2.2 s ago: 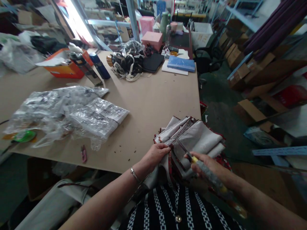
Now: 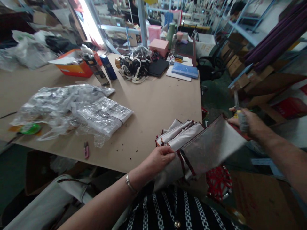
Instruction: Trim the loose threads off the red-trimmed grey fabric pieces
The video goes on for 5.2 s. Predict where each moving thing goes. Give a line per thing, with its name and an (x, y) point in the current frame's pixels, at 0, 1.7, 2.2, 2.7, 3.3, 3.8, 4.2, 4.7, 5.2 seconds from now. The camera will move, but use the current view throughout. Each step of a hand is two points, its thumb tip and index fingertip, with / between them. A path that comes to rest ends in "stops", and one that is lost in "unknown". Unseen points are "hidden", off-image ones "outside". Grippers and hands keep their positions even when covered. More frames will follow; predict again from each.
yellow-handled scissors: (240, 116) (198, 158) (207, 151) (216, 143) (190, 170) (186, 168) (191, 156) (245, 122) (239, 129)
red-trimmed grey fabric piece: (169, 171) (171, 172) (219, 170) (197, 158) (203, 150) (202, 148) (208, 148) hidden hidden
red-trimmed grey fabric piece: hidden hidden hidden (162, 176) (163, 174) (163, 173) (165, 172) (210, 157) (200, 154)
left hand: (176, 156)/(175, 159) (182, 156)/(179, 160) (158, 179)/(157, 184) (175, 154)/(174, 157) (175, 154)/(175, 157) (174, 155)/(175, 158) (178, 153)/(177, 154) (164, 175)/(165, 177) (178, 154)/(177, 156)
right hand: (229, 118)/(228, 111) (185, 163)/(185, 147) unknown

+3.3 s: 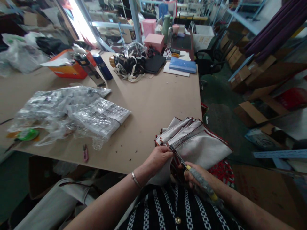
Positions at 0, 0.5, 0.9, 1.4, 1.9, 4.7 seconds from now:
yellow-handled scissors: (190, 169) (185, 167) (191, 156) (246, 119) (240, 125) (200, 167)
red-trimmed grey fabric piece: (162, 175) (162, 174) (164, 174) (209, 158) (199, 152) hidden
left hand: (174, 154)/(174, 157) (173, 155)/(174, 157) (177, 153)/(175, 154) (162, 177)/(164, 178) (177, 153)/(176, 155) (174, 154)/(174, 158)
right hand: (183, 172)/(178, 169) (177, 170)/(176, 167) (176, 163)/(177, 148) (226, 127)/(216, 114) (223, 128)/(223, 115) (193, 172)/(187, 163)

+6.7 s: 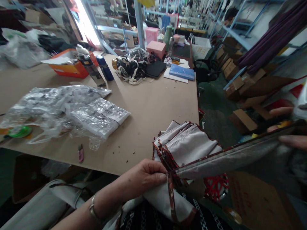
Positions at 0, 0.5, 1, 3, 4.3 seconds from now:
yellow-handled scissors: hidden (205, 156) (190, 172) hidden (189, 169)
red-trimmed grey fabric piece: (249, 157) (197, 152) (200, 150) hidden hidden
red-trimmed grey fabric piece: (166, 201) (168, 175) (168, 177) (196, 153) (197, 150)
left hand: (170, 177)/(171, 184) (173, 153)/(172, 156) (174, 155)/(173, 157) (173, 158)/(171, 161) (173, 157)/(171, 159)

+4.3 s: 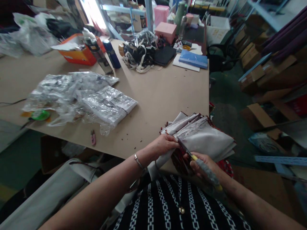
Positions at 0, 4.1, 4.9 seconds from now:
yellow-handled scissors: (197, 160) (279, 119) (202, 165)
red-trimmed grey fabric piece: hidden (224, 153) (206, 138)
red-trimmed grey fabric piece: hidden (159, 181) (161, 167)
left hand: (181, 147)/(178, 149) (173, 166)/(171, 172) (181, 146)/(179, 147)
right hand: (189, 163)/(185, 159) (250, 115)/(246, 110) (195, 167)/(189, 165)

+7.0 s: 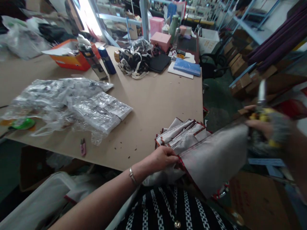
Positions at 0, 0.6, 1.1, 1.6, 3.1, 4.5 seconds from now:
yellow-handled scissors: (265, 115) (195, 175) (192, 173) (185, 169) hidden (190, 168)
red-trimmed grey fabric piece: (218, 157) (203, 150) (203, 150) (204, 149) hidden hidden
red-trimmed grey fabric piece: (164, 176) (164, 172) (164, 173) (165, 173) (216, 150) (204, 147)
red-trimmed grey fabric piece: hidden hidden hidden hidden (161, 178) (169, 169)
left hand: (179, 162)/(178, 165) (173, 154)/(171, 155) (174, 155)/(173, 156) (173, 155)/(172, 157) (179, 156)/(177, 159) (179, 153)/(178, 154)
right hand: (233, 120)/(235, 111) (188, 178)/(183, 176) (185, 176)/(181, 175) (178, 173)/(175, 168) unknown

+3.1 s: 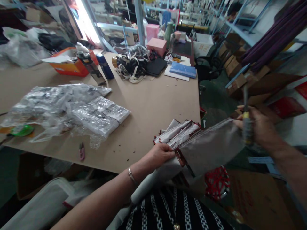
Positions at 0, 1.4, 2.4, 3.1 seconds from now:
yellow-handled scissors: hidden (187, 167) hidden (196, 175)
red-trimmed grey fabric piece: (211, 148) (200, 146) (192, 146) hidden
red-trimmed grey fabric piece: (158, 178) (166, 169) (228, 169) (201, 147)
left hand: (176, 156)/(173, 159) (176, 153)/(175, 154) (158, 185)/(159, 190) (175, 152)/(175, 154)

